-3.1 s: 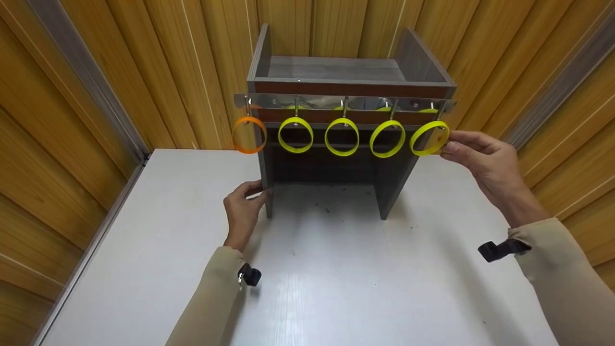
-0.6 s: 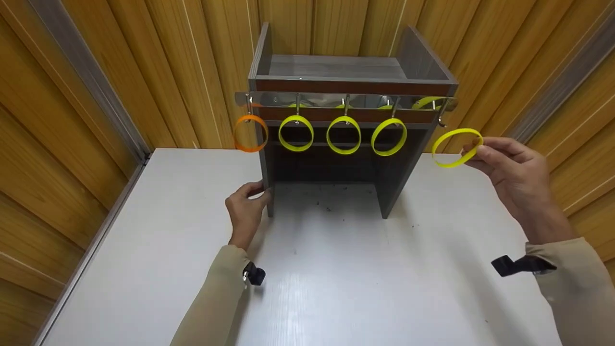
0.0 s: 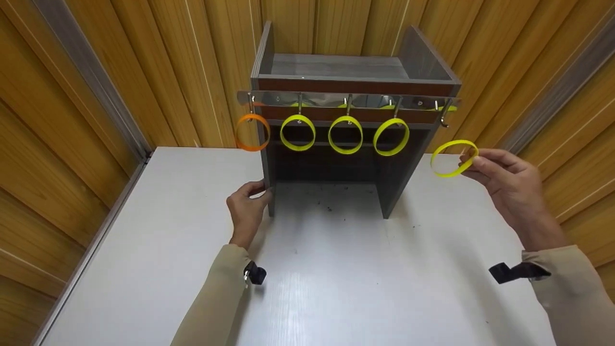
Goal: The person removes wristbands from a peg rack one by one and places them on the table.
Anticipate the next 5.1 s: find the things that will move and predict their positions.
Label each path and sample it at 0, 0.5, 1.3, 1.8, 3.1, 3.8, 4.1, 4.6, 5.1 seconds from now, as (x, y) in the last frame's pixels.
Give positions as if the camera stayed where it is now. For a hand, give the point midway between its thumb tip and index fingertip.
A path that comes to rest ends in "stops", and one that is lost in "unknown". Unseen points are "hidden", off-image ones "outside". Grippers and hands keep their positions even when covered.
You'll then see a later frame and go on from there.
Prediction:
yellow wristband: (455, 159) (451, 166) (443, 180) (437, 191) (420, 215) (412, 223) stops
right hand: (479, 162) (475, 168) (463, 183) (456, 194) (438, 214) (432, 222) stops

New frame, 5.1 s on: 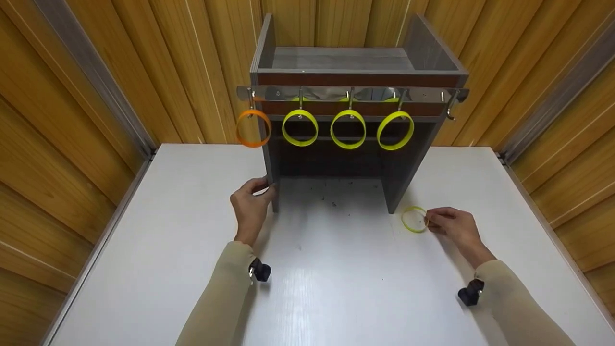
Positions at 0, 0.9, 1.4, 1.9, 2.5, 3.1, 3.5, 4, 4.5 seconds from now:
right hand: (433, 217) (453, 204) (450, 188) (446, 177) (440, 165) (435, 152) (431, 147) (428, 142) (416, 139)

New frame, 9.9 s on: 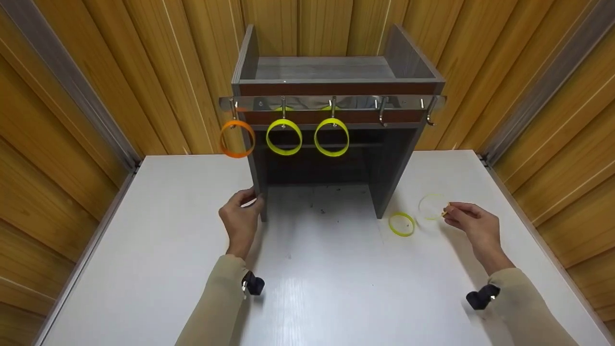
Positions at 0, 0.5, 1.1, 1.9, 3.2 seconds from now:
yellow wristband: (432, 207) (430, 214) (427, 221) stops
right hand: (452, 210) (451, 217) (447, 223) (445, 224) (434, 194)

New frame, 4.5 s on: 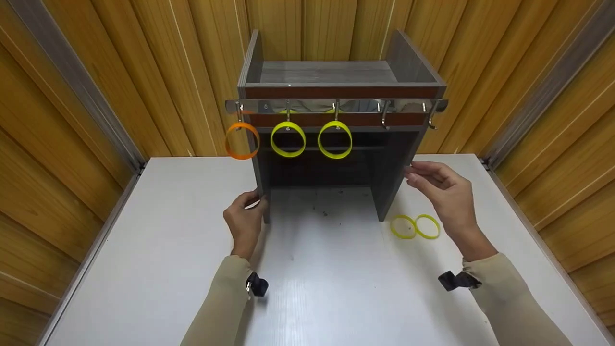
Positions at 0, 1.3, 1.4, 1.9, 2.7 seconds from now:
right hand: (416, 175) (391, 159) (389, 158) (375, 151) (359, 147)

